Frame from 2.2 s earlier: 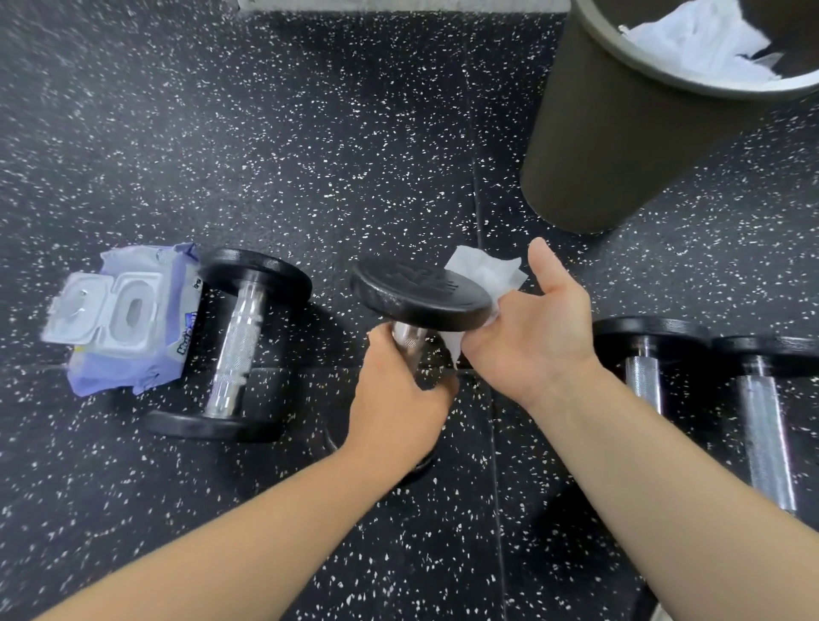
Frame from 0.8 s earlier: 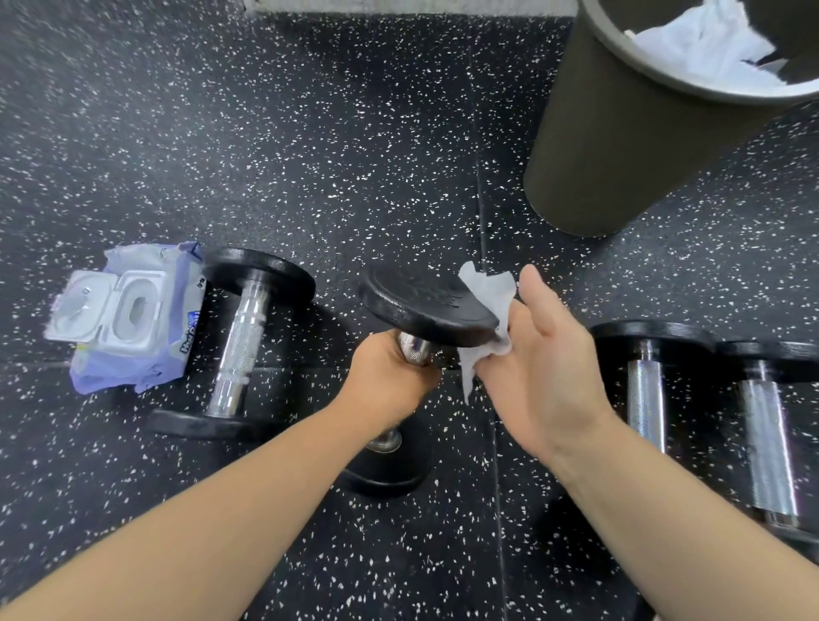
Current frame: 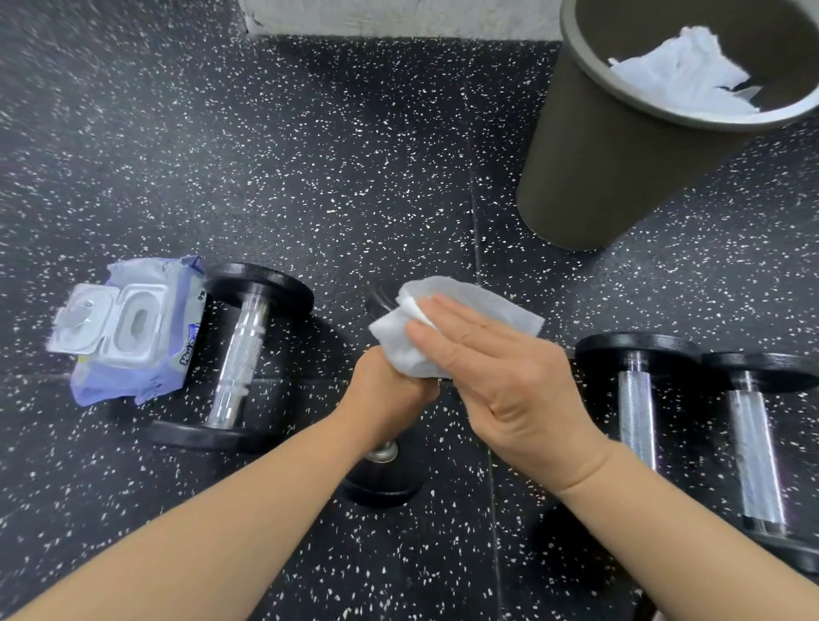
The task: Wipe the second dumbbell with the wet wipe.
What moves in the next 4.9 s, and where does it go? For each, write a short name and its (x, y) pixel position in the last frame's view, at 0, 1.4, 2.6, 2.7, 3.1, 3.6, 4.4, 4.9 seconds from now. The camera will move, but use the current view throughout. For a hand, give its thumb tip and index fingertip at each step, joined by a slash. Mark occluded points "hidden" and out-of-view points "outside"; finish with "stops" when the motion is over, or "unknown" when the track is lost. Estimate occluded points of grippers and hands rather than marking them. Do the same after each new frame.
white wet wipe: (438, 318) (470, 354) (469, 310) (472, 302) (419, 309) (402, 319) (440, 319) (391, 280)
left hand: (430, 374)/(428, 375) (420, 378)/(415, 387) (419, 380)/(414, 380) (420, 378)/(414, 378) (411, 380)/(407, 386) (410, 384)/(405, 393) (416, 390)/(408, 396) (412, 395)/(395, 397)
right hand: (460, 351)/(415, 316) (474, 357)/(453, 332) (476, 327)/(449, 295) (480, 319)/(450, 286) (439, 310)/(407, 293) (409, 341)/(376, 311) (449, 341)/(418, 302) (381, 283)/(350, 269)

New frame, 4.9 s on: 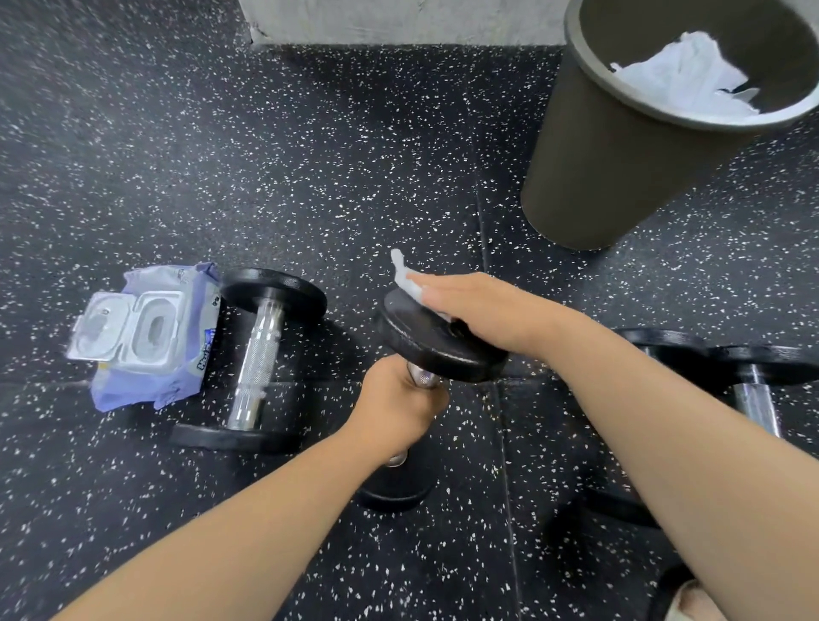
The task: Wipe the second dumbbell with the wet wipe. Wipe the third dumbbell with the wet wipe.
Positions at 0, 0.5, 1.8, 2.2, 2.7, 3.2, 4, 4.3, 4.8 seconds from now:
black dumbbell with grooved chrome handle: (409, 407) (405, 403) (407, 396) (403, 395) (411, 384) (396, 389) (384, 386) (375, 381) (388, 382)
white wet wipe: (409, 282) (455, 330) (383, 278) (487, 349) (482, 348) (471, 390) (476, 389) (506, 387) (694, 397)
left hand: (428, 394)/(413, 396) (433, 389)/(418, 401) (435, 388)/(418, 390) (429, 386)/(424, 386) (440, 374)/(432, 369) (428, 367)/(405, 372) (408, 357)/(400, 351) (404, 359)/(372, 340) (505, 378)/(479, 321)
right hand: (401, 285)/(370, 272) (460, 357)/(432, 314) (394, 284)/(365, 283) (482, 323)/(477, 355) (496, 343)/(498, 343) (474, 378)/(463, 362) (494, 387)/(477, 368) (520, 383)/(506, 368) (708, 389)/(689, 378)

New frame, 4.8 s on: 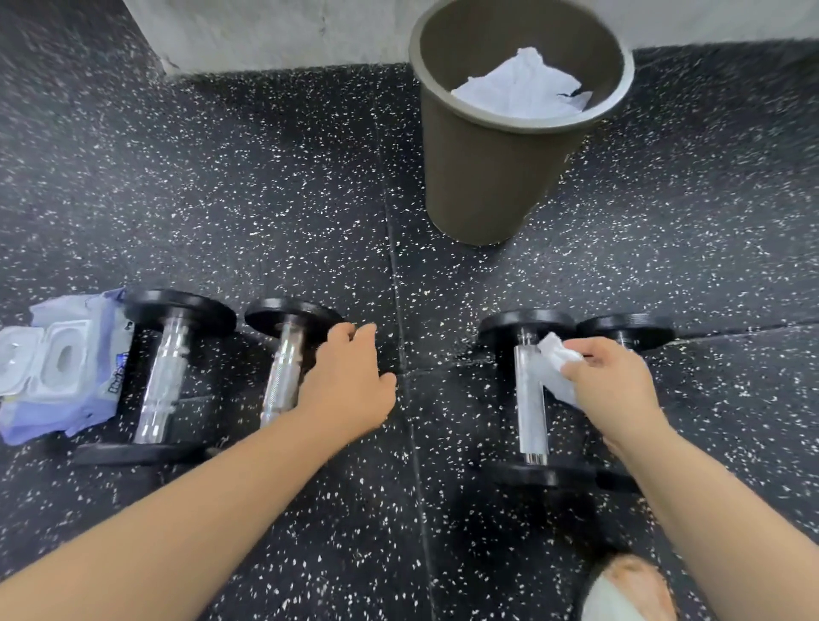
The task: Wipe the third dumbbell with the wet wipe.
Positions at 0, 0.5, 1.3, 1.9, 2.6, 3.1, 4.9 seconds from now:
black dumbbell with straight chrome handle: (531, 398) (531, 398) (531, 398) (518, 400) (506, 399) (503, 397) (444, 394)
white wet wipe: (557, 366) (526, 364) (518, 392) (529, 401) (510, 413) (512, 427) (459, 400)
left hand: (390, 368)/(368, 318) (464, 403)/(460, 361) (537, 448)/(461, 429) (519, 449)/(455, 431) (497, 455)/(450, 437) (504, 456)/(454, 441) (453, 459)/(400, 410)
right hand: (564, 358)/(553, 350) (523, 375)/(532, 378) (518, 376)/(519, 381) (512, 414)/(520, 420) (495, 413)/(508, 414) (522, 438)/(528, 447) (460, 394)/(459, 380)

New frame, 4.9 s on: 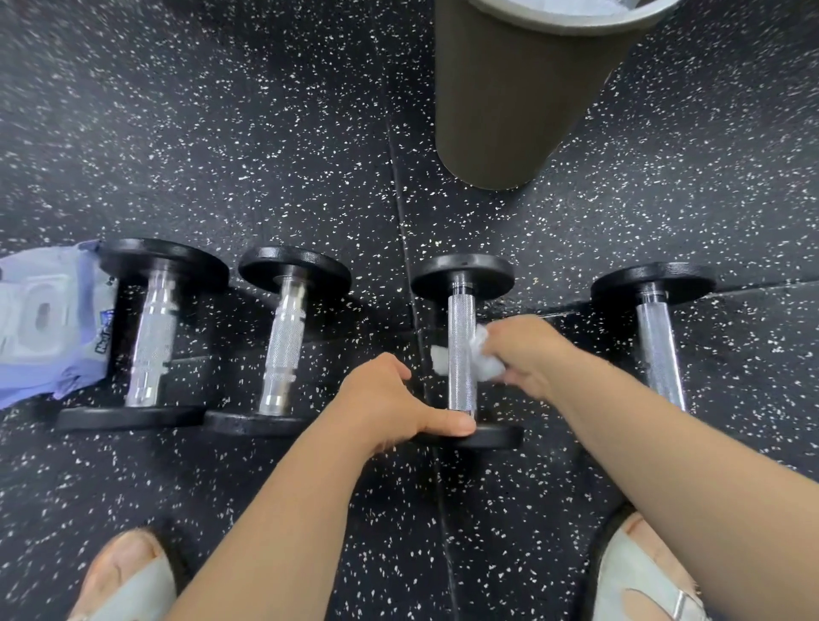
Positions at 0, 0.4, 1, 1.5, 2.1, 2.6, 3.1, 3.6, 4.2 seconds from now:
black dumbbell with straight chrome handle: (462, 351) (440, 351) (410, 349) (394, 349) (386, 350) (383, 350) (387, 351) (461, 334) (457, 343)
white wet wipe: (476, 357) (457, 341) (424, 309) (409, 392) (399, 314) (404, 385) (461, 316) (508, 287) hidden
left hand: (476, 419)/(415, 369) (431, 434)/(421, 390) (357, 422)/(371, 399) (402, 439)/(372, 394) (379, 438)/(352, 392) (381, 425)/(352, 384) (407, 326)/(400, 336) (494, 296)/(482, 304) (473, 328)/(466, 310)
right hand: (478, 351)/(475, 336) (458, 353)/(450, 330) (429, 323)/(426, 309) (422, 407)/(406, 398) (412, 329)/(395, 324) (420, 394)/(409, 398) (476, 310)/(464, 312) (516, 279)/(489, 274) (564, 222)/(484, 257)

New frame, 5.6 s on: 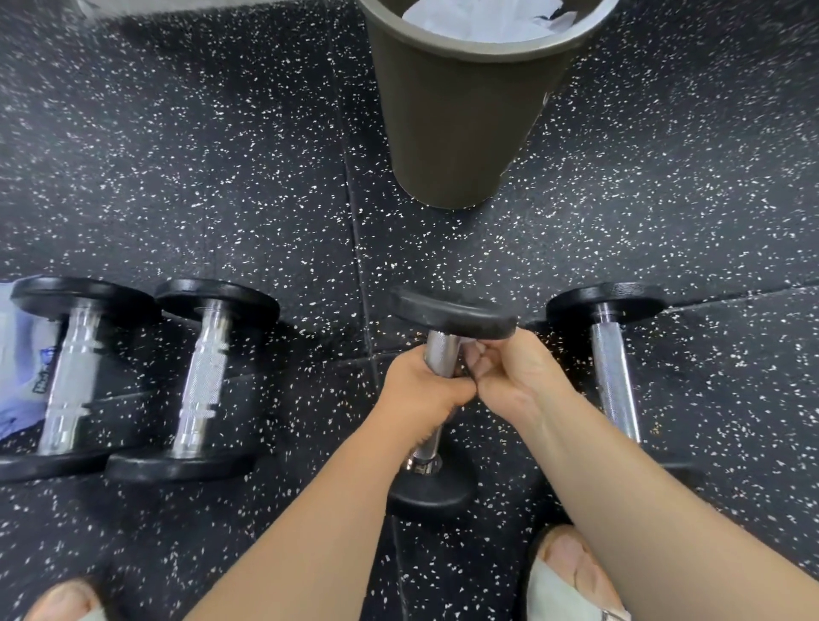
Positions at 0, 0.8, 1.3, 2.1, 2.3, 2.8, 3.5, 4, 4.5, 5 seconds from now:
black dumbbell with straight chrome handle: (433, 399) (422, 385) (410, 384) (415, 393) (401, 394) (402, 390) (403, 403) (396, 402) (386, 403) (376, 407)
white wet wipe: hidden hidden (473, 340) (426, 274) (451, 330) (450, 333) (433, 341) (456, 337) (457, 337) (435, 331)
left hand: (466, 394)/(459, 379) (456, 371)/(448, 360) (446, 374)/(438, 361) (456, 377)/(439, 372) (434, 378)/(423, 375) (442, 381)/(423, 358) (435, 397)/(424, 389) (427, 394)/(416, 387) (419, 351)/(411, 356) (416, 353)/(406, 379)
right hand: (458, 328)/(468, 308) (447, 302)/(444, 286) (476, 333)/(466, 306) (435, 313)/(433, 286) (447, 321)/(436, 300) (459, 322)/(437, 301) (426, 338)/(428, 315) (455, 342)/(451, 317) (463, 340)/(453, 297) (423, 326)/(414, 298)

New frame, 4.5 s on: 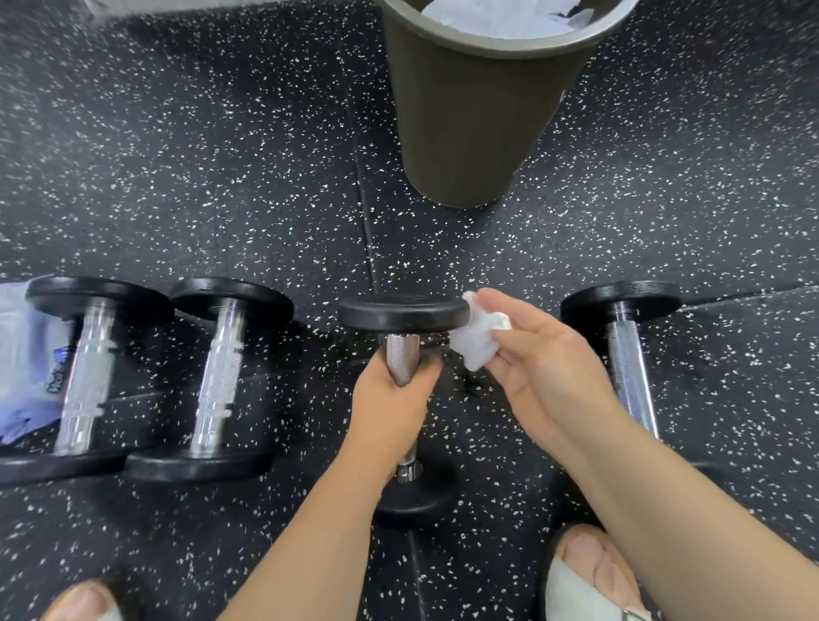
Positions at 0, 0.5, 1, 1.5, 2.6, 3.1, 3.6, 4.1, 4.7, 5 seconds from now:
black dumbbell with straight chrome handle: (404, 402) (394, 407) (402, 411) (412, 424) (434, 424) (433, 416) (422, 407) (404, 404) (392, 409) (394, 415)
white wet wipe: (477, 335) (453, 330) (474, 343) (472, 315) (427, 320) (426, 332) (482, 346) (424, 330) (434, 325) (458, 340)
left hand: (438, 350)/(429, 355) (434, 352)/(423, 378) (445, 357)/(427, 385) (453, 390)/(423, 413) (472, 415)/(447, 416) (471, 403)/(449, 401) (457, 388)/(434, 391) (432, 371)/(424, 385) (415, 377)/(403, 390) (423, 383)/(405, 394)
right hand: (484, 339)/(474, 295) (442, 325)/(432, 297) (481, 331)/(468, 318) (471, 328)/(460, 318) (450, 307)/(429, 325) (443, 319)/(424, 331) (516, 348)/(492, 356) (467, 329)/(438, 336) (454, 335)/(430, 344) (466, 321)/(453, 338)

